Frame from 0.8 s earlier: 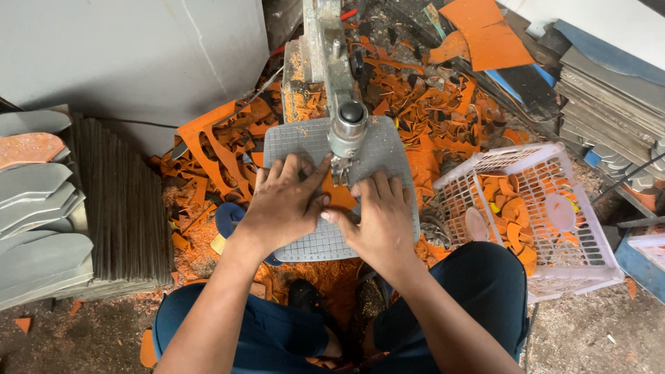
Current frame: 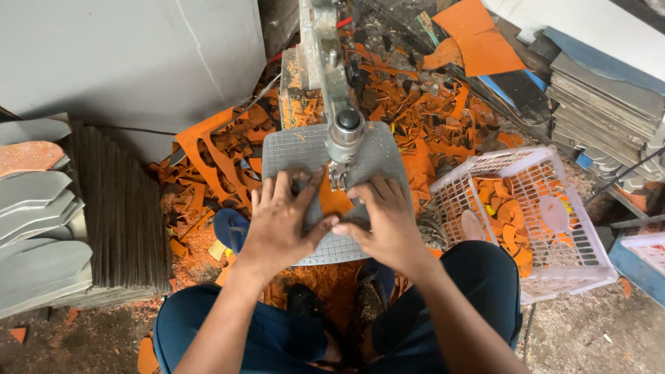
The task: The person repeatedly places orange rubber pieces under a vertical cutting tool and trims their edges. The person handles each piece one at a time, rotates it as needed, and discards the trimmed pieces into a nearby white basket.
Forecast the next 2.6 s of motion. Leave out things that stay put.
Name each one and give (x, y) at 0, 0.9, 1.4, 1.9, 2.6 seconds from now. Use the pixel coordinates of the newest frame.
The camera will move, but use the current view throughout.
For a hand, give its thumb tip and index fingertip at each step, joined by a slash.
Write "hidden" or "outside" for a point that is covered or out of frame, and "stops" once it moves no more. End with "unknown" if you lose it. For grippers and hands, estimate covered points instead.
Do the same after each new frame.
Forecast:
small orange rubber piece: (335, 198) (329, 196) (327, 192) (326, 189) (325, 186)
left hand: (333, 220)/(320, 170) (336, 220)/(323, 168) (332, 215)/(326, 166) (326, 213)/(325, 167) (325, 206)/(326, 163)
right hand: (334, 228)/(353, 195) (347, 207)/(353, 170) (342, 207)/(348, 171) (339, 205)/(352, 174) (339, 203)/(352, 177)

